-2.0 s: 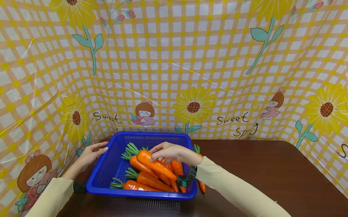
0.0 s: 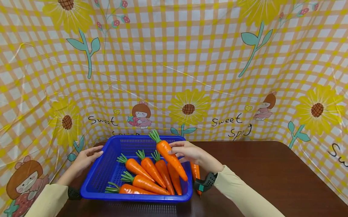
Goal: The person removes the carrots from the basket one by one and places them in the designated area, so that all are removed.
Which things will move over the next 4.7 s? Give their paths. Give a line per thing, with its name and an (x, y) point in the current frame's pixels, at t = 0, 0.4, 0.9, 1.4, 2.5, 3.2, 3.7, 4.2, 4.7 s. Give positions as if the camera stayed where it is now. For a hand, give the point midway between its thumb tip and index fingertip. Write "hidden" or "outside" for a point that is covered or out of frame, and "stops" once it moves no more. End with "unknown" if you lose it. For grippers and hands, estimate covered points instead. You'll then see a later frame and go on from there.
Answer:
orange toy carrot with green top: (170, 157) (176, 156) (182, 157) (189, 156) (203, 152) (207, 160) (207, 164) (208, 169) (207, 171)
right hand: (177, 149) (183, 146) (189, 147) (196, 146) (210, 143) (215, 149) (216, 153) (216, 158) (216, 161)

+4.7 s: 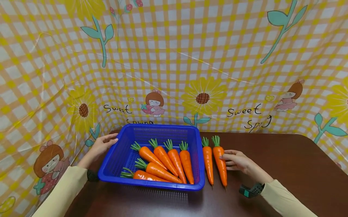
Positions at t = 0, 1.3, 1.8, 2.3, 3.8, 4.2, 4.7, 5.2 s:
right hand: (230, 154) (229, 155) (230, 152) (228, 139) (192, 130) (185, 130) (177, 133) (173, 137)

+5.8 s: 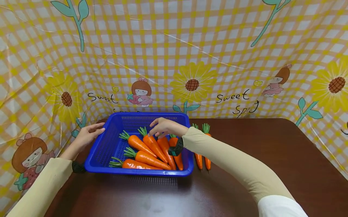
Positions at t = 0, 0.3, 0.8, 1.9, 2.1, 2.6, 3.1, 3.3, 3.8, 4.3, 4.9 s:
right hand: (159, 131) (159, 133) (160, 132) (158, 139) (158, 141) (159, 142) (158, 142) (158, 142) (157, 145) (156, 143) (158, 137)

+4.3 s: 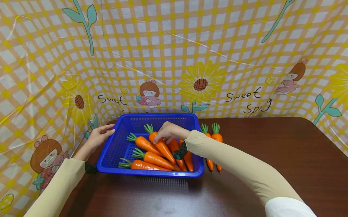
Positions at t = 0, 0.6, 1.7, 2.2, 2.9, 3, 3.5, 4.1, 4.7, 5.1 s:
orange toy carrot with green top: (162, 145) (164, 141) (174, 135) (183, 133) (195, 130) (197, 130) (207, 129) (219, 132) (227, 135) (230, 140)
right hand: (165, 141) (166, 135) (179, 124) (188, 122) (200, 119) (202, 118) (213, 116) (225, 118) (233, 123) (237, 127)

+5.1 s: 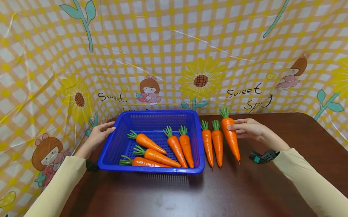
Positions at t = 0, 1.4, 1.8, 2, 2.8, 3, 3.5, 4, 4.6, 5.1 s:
orange toy carrot with green top: (231, 136) (232, 146) stops
right hand: (237, 124) (241, 134) (240, 135) (238, 136) (240, 135) (242, 134) (244, 133) (243, 125) (230, 116) (217, 112)

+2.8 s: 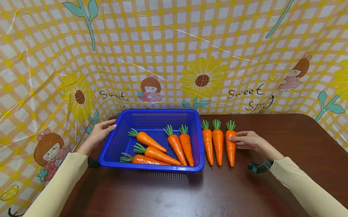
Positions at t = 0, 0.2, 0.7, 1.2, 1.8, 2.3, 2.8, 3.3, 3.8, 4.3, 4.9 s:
right hand: (241, 136) (242, 134) (244, 133) (244, 125) (231, 116) (218, 112) (206, 112) (198, 112) (188, 114) (179, 120) (174, 124)

